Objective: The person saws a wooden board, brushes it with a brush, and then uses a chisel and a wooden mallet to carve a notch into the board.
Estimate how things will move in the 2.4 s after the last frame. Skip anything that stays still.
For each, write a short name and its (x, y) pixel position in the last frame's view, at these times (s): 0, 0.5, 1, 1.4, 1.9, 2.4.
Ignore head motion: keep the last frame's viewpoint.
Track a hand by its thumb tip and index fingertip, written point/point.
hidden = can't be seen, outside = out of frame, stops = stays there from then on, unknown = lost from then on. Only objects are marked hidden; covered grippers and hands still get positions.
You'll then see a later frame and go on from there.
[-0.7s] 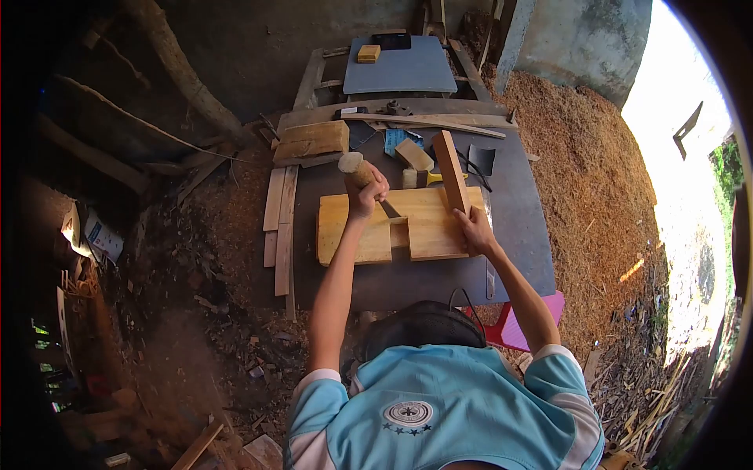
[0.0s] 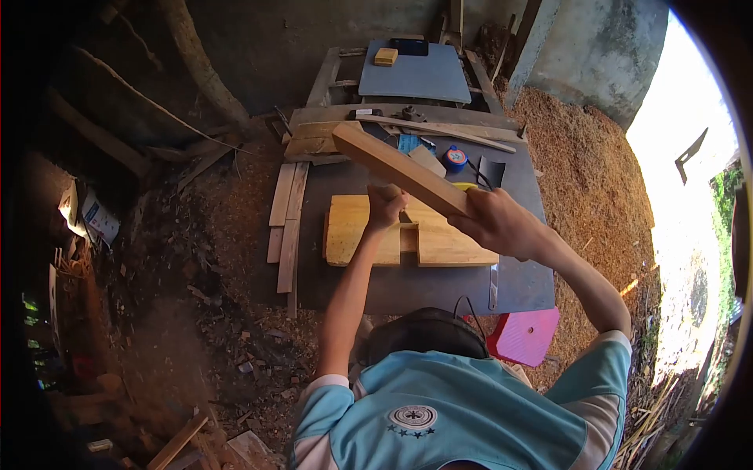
long rectangular wooden mallet: (414, 177) (424, 177) (397, 188) (513, 36) (453, 53) (397, 155)
right hand: (455, 220)/(469, 210) (452, 210)/(474, 208) (444, 228)/(461, 214) (469, 74)/(475, 56) (460, 137)/(480, 133) (451, 217)/(477, 202)

